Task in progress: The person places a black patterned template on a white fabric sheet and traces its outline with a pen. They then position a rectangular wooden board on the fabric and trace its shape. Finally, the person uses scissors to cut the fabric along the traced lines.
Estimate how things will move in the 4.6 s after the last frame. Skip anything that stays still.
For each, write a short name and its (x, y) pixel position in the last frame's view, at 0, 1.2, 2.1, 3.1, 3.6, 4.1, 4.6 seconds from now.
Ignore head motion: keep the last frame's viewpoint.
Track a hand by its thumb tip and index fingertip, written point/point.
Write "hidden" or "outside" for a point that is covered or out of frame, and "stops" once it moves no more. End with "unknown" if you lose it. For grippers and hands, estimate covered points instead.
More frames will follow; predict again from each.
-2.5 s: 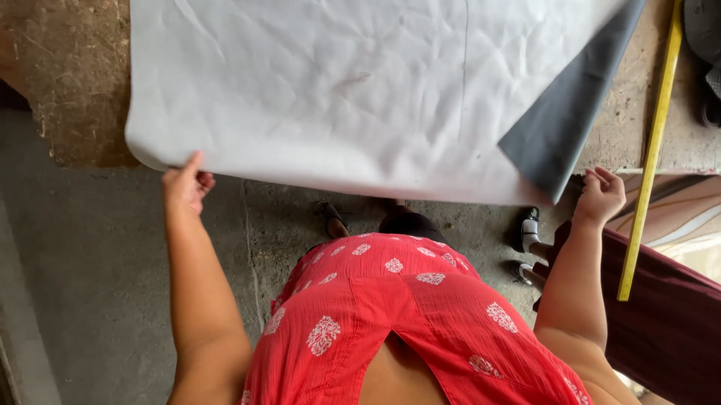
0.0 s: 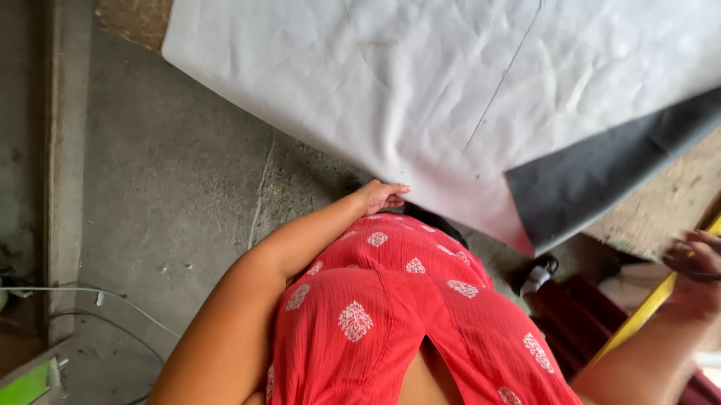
white fabric sheet with dark grey reverse: (439, 90) (416, 100) (417, 99) (423, 86) (429, 67) (440, 55) (436, 42)
large dark-handled scissors: (693, 261) (421, 231) (425, 231) (446, 190) (456, 166) (474, 130) (480, 110)
left hand: (410, 188)/(409, 185) (422, 205)/(416, 197) (426, 204)/(420, 195) (419, 207)/(415, 198) (413, 207)/(411, 198) (410, 201)/(408, 195) (403, 193)/(399, 192)
right hand: (653, 245)/(665, 244) (410, 225)/(407, 230) (417, 223)/(410, 228) (444, 174)/(441, 193) (450, 146)/(443, 171) (464, 110)/(460, 131) (476, 84)/(466, 110)

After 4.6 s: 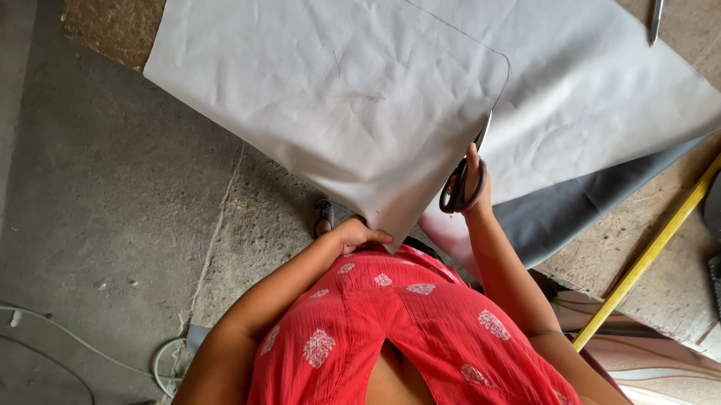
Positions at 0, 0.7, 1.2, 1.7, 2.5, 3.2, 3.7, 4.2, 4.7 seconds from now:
white fabric sheet with dark grey reverse: (434, 99) (429, 84) (432, 78) (425, 79) (397, 61) (408, 71) (412, 76) (415, 81) (415, 85)
large dark-handled scissors: (472, 164) (485, 131) (500, 115) (503, 126) (480, 153) (484, 145) (490, 140) (494, 150) (493, 149)
left hand: (397, 234)/(391, 231) (388, 236)/(375, 229) (381, 238)/(368, 226) (361, 247)/(347, 230) (417, 88)/(424, 78) (466, 131)/(465, 116) (462, 127)/(468, 120) (464, 138)/(471, 128) (465, 142)/(473, 132)
right hand: (471, 143)/(457, 162) (490, 104)/(471, 131) (502, 90)/(483, 118) (496, 108)/(488, 132) (468, 144)/(464, 157) (473, 136)/(470, 154) (474, 135)/(481, 153) (482, 145)/(482, 160) (478, 145)/(484, 156)

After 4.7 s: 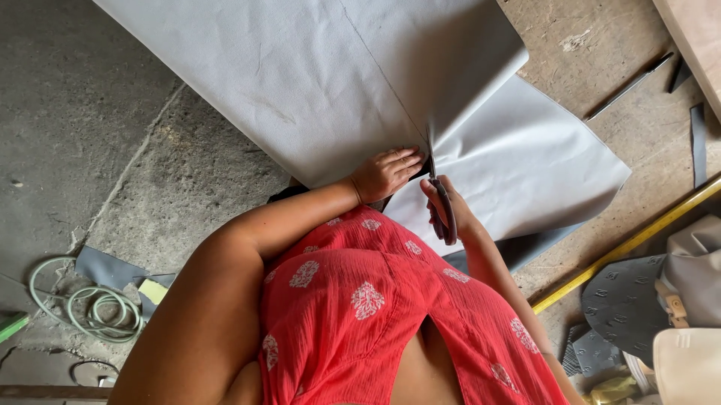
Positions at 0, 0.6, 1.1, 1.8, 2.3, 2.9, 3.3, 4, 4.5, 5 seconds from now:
white fabric sheet with dark grey reverse: (383, 96) (382, 97) (380, 96) (377, 97) (375, 88) (368, 77) (363, 72) (360, 47) (326, 42) (309, 6)
large dark-handled scissors: (436, 189) (444, 189) (437, 173) (430, 158) (418, 134) (400, 109) (390, 95) (363, 62) (354, 58) (341, 42)
left hand: (412, 173)/(423, 166) (407, 176)/(421, 169) (403, 180)/(416, 173) (405, 179)/(413, 174) (403, 179)/(411, 174) (402, 185)/(409, 179) (404, 190)/(410, 183) (414, 181)/(411, 183) (344, 112)/(359, 101) (326, 103)/(349, 64)
right hand: (423, 182)/(426, 190) (429, 190)/(434, 197) (422, 177)/(430, 179) (415, 163)/(424, 171) (402, 140)/(413, 150) (385, 113)/(397, 125) (373, 96)/(388, 113) (343, 58)/(366, 80) (339, 66)/(351, 62) (321, 47)/(335, 48)

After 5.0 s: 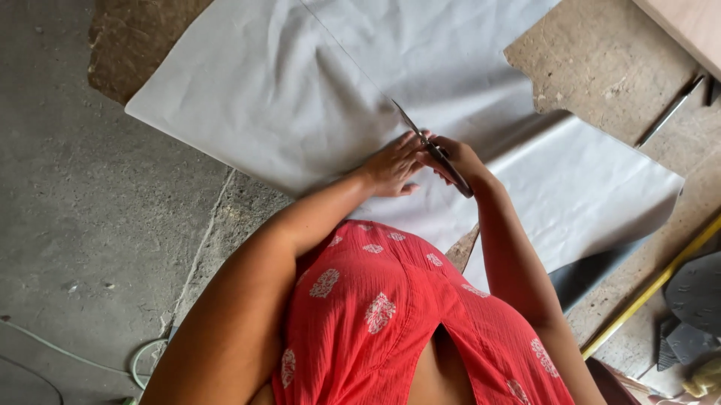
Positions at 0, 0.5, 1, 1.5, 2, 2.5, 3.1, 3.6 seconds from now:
white fabric sheet with dark grey reverse: (389, 118) (382, 109) (384, 103) (383, 99) (380, 87) (380, 77) (382, 71) (380, 80)
large dark-handled scissors: (433, 150) (426, 139) (411, 123) (388, 97) (365, 78) (340, 45) (303, 4) outside
left hand: (418, 191)/(429, 154) (417, 193)/(431, 157) (417, 192)/(434, 156) (412, 190)/(431, 154) (410, 190)/(431, 152) (409, 191)/(430, 153) (410, 193)/(430, 155) (423, 177)/(433, 168)
right hand: (420, 159)/(424, 152) (415, 151)/(417, 143) (397, 132)/(402, 128) (372, 108)/(384, 111) (349, 85)/(366, 94) (318, 54)/(341, 60) (278, 12)/(311, 24) outside

